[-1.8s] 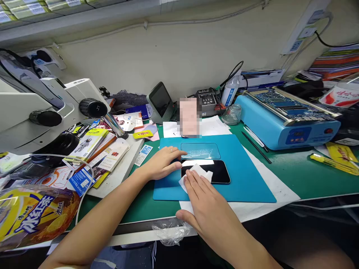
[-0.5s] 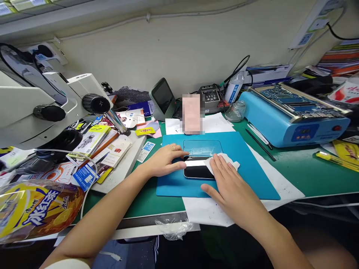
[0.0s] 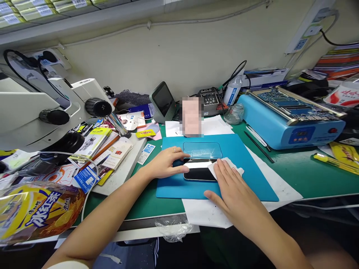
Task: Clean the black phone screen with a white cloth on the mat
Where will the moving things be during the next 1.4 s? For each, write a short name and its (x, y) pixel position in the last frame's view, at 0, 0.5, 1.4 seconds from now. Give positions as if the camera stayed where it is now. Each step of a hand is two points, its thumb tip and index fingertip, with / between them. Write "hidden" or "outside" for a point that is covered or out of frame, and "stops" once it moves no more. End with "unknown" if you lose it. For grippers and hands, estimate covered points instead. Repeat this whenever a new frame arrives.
right hand: (205, 194)/(212, 164) (207, 189)/(215, 161) (196, 192)/(205, 161)

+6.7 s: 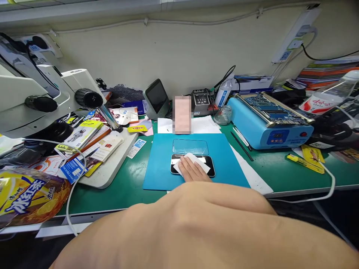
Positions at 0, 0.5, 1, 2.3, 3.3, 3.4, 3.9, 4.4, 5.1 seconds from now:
white cloth: (192, 162) (193, 162) (198, 165) (187, 157) (203, 159) (190, 159) (215, 165) hidden hidden
right hand: (175, 189)/(178, 162) (177, 187)/(177, 163) (177, 195)/(178, 165) (162, 190)/(169, 158) (180, 179)/(187, 156) (169, 181)/(176, 157) (225, 174)/(206, 164) (204, 148)/(203, 137) (196, 146)/(200, 140)

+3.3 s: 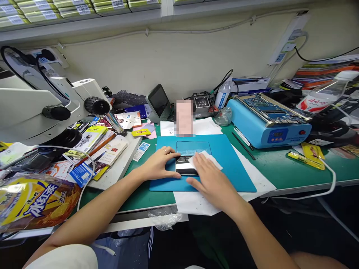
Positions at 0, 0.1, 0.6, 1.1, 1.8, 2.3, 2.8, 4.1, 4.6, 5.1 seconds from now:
white cloth: (206, 159) (194, 160) (217, 165) hidden hidden (233, 155) stops
clear glass screen protector: (194, 148) (194, 148) (194, 148) (194, 148) (192, 147) (194, 162) (197, 163) stops
left hand: (181, 178)/(182, 156) (181, 177)/(182, 156) (181, 176)/(182, 155) (180, 174)/(182, 155) (180, 173)/(182, 156) (180, 163)/(180, 151) (182, 171)/(185, 155) (182, 175)/(185, 154) stops
right hand: (184, 179)/(190, 157) (174, 182)/(180, 159) (228, 173)/(209, 164) (206, 149)/(204, 139) (198, 147)/(202, 142) (212, 166)/(204, 165) (208, 173)/(202, 156) stops

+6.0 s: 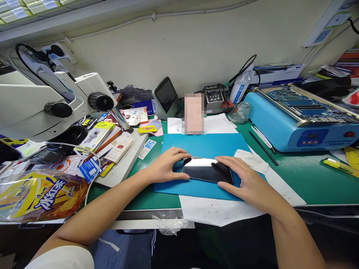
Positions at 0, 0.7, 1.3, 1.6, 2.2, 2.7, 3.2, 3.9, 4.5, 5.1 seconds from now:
white cloth: (252, 160) (252, 160) (252, 160) (252, 160) (252, 160) (252, 160) (252, 160) (252, 160) (235, 158) (200, 172)
black smartphone: (207, 170) (207, 170) (207, 170) (207, 171) (201, 168) (200, 168) stops
right hand: (218, 180)/(214, 159) (218, 179)/(214, 157) (218, 179)/(214, 158) (218, 179)/(213, 160) (211, 176)/(205, 159) (211, 177)/(206, 158) (211, 176)/(206, 158) (214, 172)/(211, 155) (239, 156)/(235, 159) (202, 178)/(198, 172)

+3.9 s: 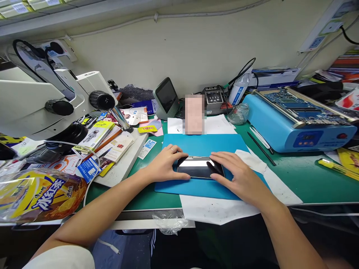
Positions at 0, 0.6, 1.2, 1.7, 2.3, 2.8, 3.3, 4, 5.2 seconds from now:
white cloth: (252, 161) (235, 158) (201, 172) (185, 166) (182, 165) (207, 174) (204, 175) (209, 174) (203, 172)
right hand: (214, 172)/(211, 155) (238, 156)/(234, 159) (202, 177)/(198, 171) (194, 172)/(182, 168) (191, 172)/(182, 167) (219, 179)/(207, 172) (206, 184)/(200, 173) (206, 188)/(204, 172) (199, 194)/(194, 173)

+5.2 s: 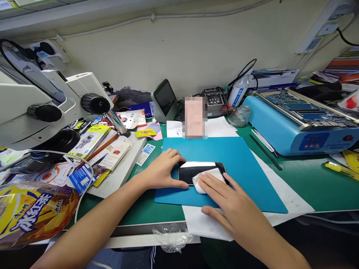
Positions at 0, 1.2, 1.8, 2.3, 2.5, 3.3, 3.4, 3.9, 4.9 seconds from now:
white cloth: (208, 180) (197, 169) (220, 183) (204, 183) (219, 185) (226, 176) (221, 170) (193, 170) (191, 171)
right hand: (203, 204)/(197, 180) (182, 197)/(187, 167) (211, 205)/(209, 181) (193, 213)/(194, 182) (210, 211)/(206, 183) (210, 201)/(211, 170) (203, 196)/(206, 167) (177, 203)/(179, 172) (176, 202)/(177, 172)

